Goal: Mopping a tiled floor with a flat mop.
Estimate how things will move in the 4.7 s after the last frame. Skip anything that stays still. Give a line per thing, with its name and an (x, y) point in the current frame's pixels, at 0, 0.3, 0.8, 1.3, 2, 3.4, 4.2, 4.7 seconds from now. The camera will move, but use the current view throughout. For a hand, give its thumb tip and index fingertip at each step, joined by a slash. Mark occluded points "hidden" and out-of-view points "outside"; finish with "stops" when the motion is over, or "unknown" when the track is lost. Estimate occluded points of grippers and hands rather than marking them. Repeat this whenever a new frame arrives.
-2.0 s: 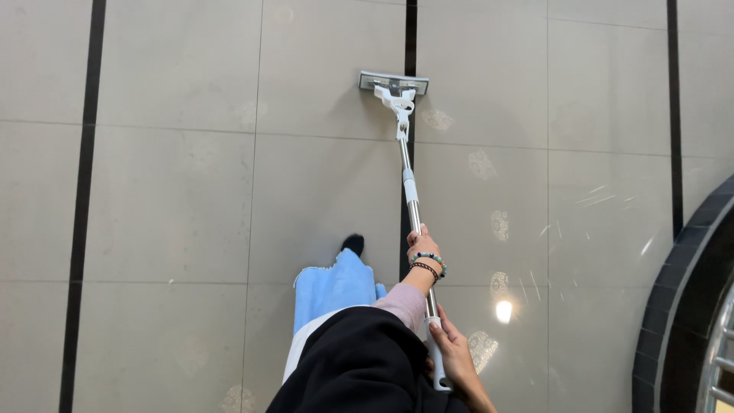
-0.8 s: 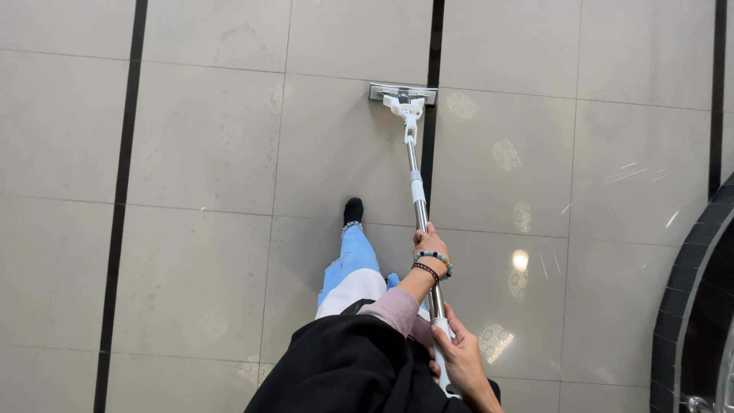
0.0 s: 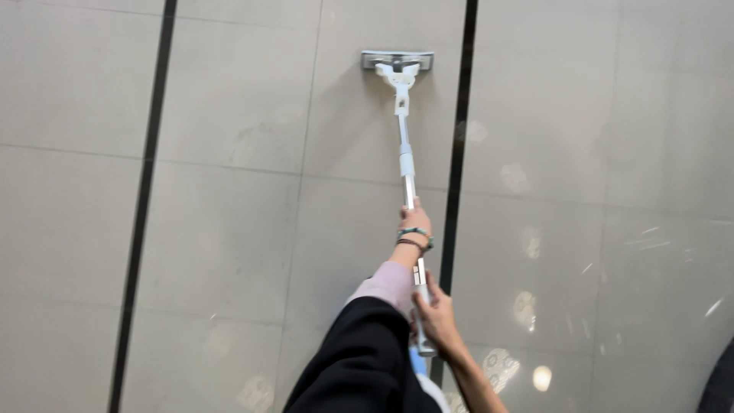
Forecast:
flat mop with silver and white handle: (407, 164) (390, 132) (388, 158) (405, 204) (404, 186) (391, 141) (401, 191) (403, 194)
left hand: (421, 220)/(415, 196) (403, 197)/(394, 168) (396, 219)/(390, 193) (427, 272)/(419, 245) (415, 248)/(411, 228) (396, 205)/(392, 182) (410, 249)/(403, 222) (415, 256)/(405, 227)
right hand: (415, 291)/(427, 268) (398, 254)/(411, 231) (389, 275)/(403, 255) (428, 344)/(437, 316) (410, 314)/(422, 289) (389, 251)/(399, 236) (407, 322)/(414, 296) (415, 325)/(417, 306)

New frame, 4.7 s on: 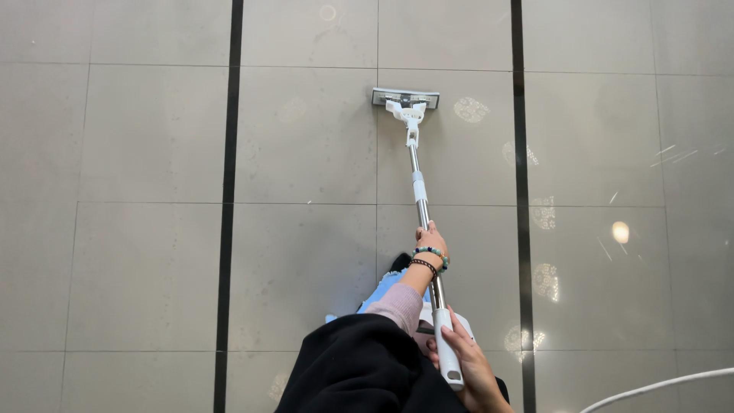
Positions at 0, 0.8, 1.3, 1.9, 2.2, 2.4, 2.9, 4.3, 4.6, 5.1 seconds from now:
flat mop with silver and white handle: (420, 190) (421, 190) (423, 190) (423, 189) (420, 179) (415, 166) (415, 160) (429, 208) (429, 204) (408, 167)
left hand: (437, 250)/(424, 221) (442, 249)/(430, 222) (441, 257)/(437, 239) (444, 251)/(435, 238) (439, 240)/(431, 228) (433, 224)/(422, 202) (430, 222)/(425, 206) (456, 284)/(450, 267) (453, 273)/(446, 260) (425, 226)/(414, 200)
right hand: (444, 329)/(444, 307) (452, 330)/(454, 308) (460, 326)/(460, 304) (456, 319)/(460, 299) (450, 315)/(454, 291) (438, 296)/(445, 275) (437, 280)/(443, 262) (478, 358)/(482, 332) (467, 351)/(474, 327) (423, 296)/(433, 274)

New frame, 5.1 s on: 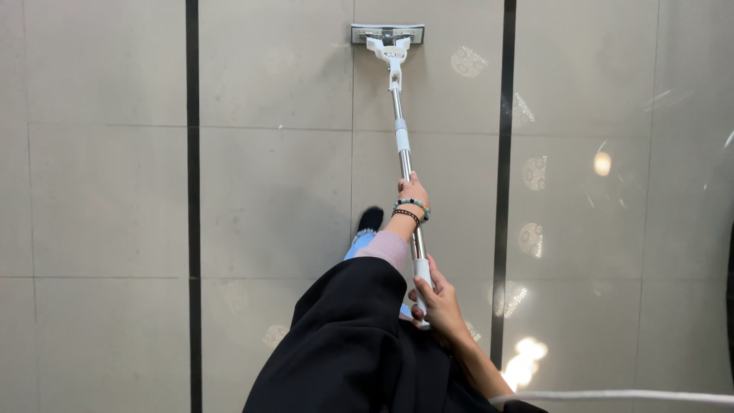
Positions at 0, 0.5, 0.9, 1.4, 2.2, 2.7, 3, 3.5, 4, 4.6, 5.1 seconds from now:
flat mop with silver and white handle: (403, 139) (398, 130) (415, 153) (439, 181) (438, 175) (425, 157) (414, 134) (423, 149) (432, 169) (431, 168) (431, 160)
left hand: (418, 200)/(408, 173) (414, 192)/(406, 165) (433, 216)/(427, 201) (466, 250)/(460, 237) (456, 245)/(450, 230) (437, 216)/(432, 205) (423, 195)/(419, 181) (434, 212)/(427, 186) (448, 228)/(440, 202) (449, 232)/(437, 205) (446, 226)/(436, 197)
right hand: (416, 278)/(426, 254) (418, 272)/(428, 250) (443, 305)/(448, 284) (492, 342)/(491, 317) (468, 322)/(471, 302) (439, 295)/(446, 275) (423, 273)/(433, 253) (436, 295)/(444, 274) (458, 322)/(459, 296) (455, 315)/(457, 293) (450, 309)/(455, 285)

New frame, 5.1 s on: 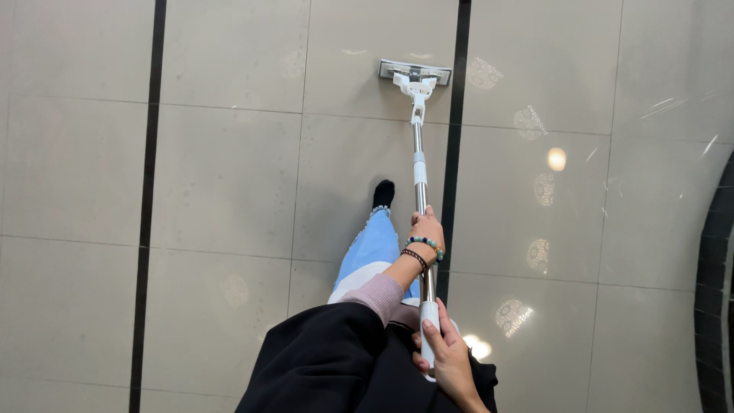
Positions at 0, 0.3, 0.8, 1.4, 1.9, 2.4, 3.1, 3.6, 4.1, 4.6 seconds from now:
flat mop with silver and white handle: (420, 172) (418, 168) (411, 160) (420, 164) (417, 186) (422, 190) (409, 178) (408, 182) (405, 167) (401, 172)
left hand: (431, 237)/(422, 209) (428, 233)/(421, 204) (423, 221)/(421, 203) (427, 227)/(425, 208) (426, 237)/(423, 227) (432, 252)/(430, 232) (421, 226)/(414, 201) (425, 233)/(414, 204) (419, 216)/(412, 195) (412, 221)/(406, 199)
right hand: (428, 321)/(434, 297) (425, 321)/(435, 296) (420, 304)/(430, 283) (427, 313)/(433, 290) (427, 326)/(430, 301) (431, 337)/(438, 306) (409, 322)/(426, 289) (415, 334)/(429, 299) (404, 317)/(419, 288) (396, 317)/(413, 286)

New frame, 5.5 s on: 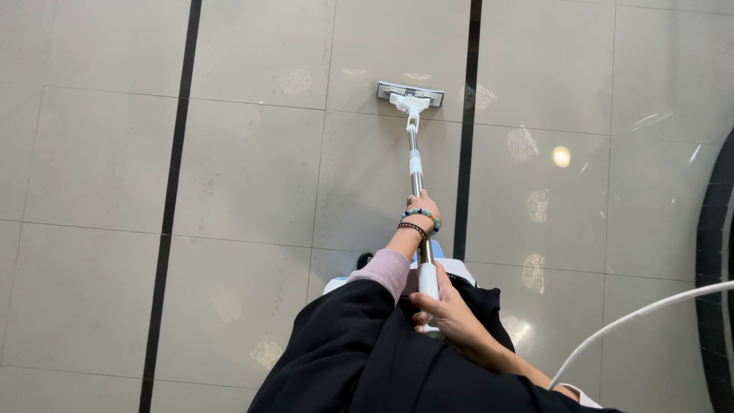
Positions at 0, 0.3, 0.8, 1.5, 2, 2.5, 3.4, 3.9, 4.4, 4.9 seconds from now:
flat mop with silver and white handle: (415, 165) (412, 159) (409, 160) (410, 155) (417, 170) (413, 168) (402, 160) (403, 159) (395, 160) (396, 167)
left hand: (430, 213)/(419, 191) (426, 213)/(413, 188) (425, 215)/(410, 188) (427, 207)/(411, 187) (430, 250)/(416, 212) (425, 251)/(414, 217) (421, 240)/(406, 208) (414, 236)/(406, 208) (407, 238)/(398, 210) (403, 244)/(396, 214)
right hand: (414, 298)/(428, 257) (414, 299)/(428, 256) (412, 298)/(425, 256) (416, 298)/(433, 258) (415, 315)/(431, 274) (415, 305)/(430, 274) (402, 298)/(426, 262) (400, 300)/(418, 264) (390, 302)/(405, 271) (385, 301)/(407, 270)

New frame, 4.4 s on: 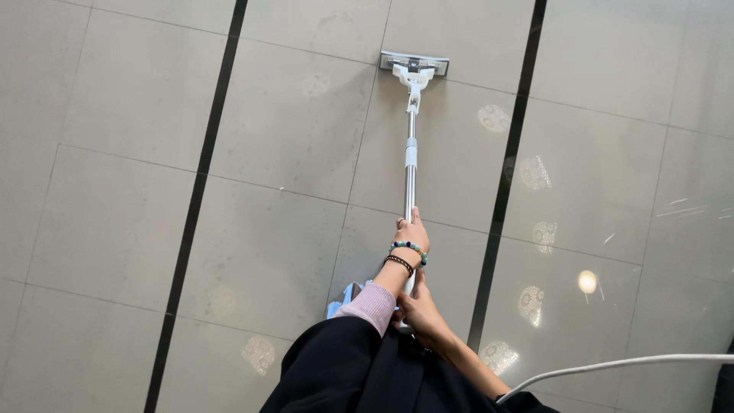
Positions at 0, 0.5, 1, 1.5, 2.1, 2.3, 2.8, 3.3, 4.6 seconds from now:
flat mop with silver and white handle: (411, 156) (411, 163) (413, 168) (413, 166) (406, 177) (406, 181) (413, 156) (415, 142) (431, 152)
left hand: (415, 235)/(409, 208) (411, 241)/(407, 211) (411, 244)/(407, 213) (413, 246)/(407, 215) (407, 256)/(400, 223) (404, 259)/(398, 224) (409, 239)/(406, 207) (417, 221)/(412, 191) (442, 240)/(432, 204)
right hand: (394, 290)/(411, 264) (389, 290)/(413, 264) (391, 296)/(412, 266) (393, 288)/(414, 263) (384, 311)/(406, 277) (379, 315)/(401, 277) (388, 283)/(412, 254) (395, 256)/(417, 229) (426, 268)/(440, 247)

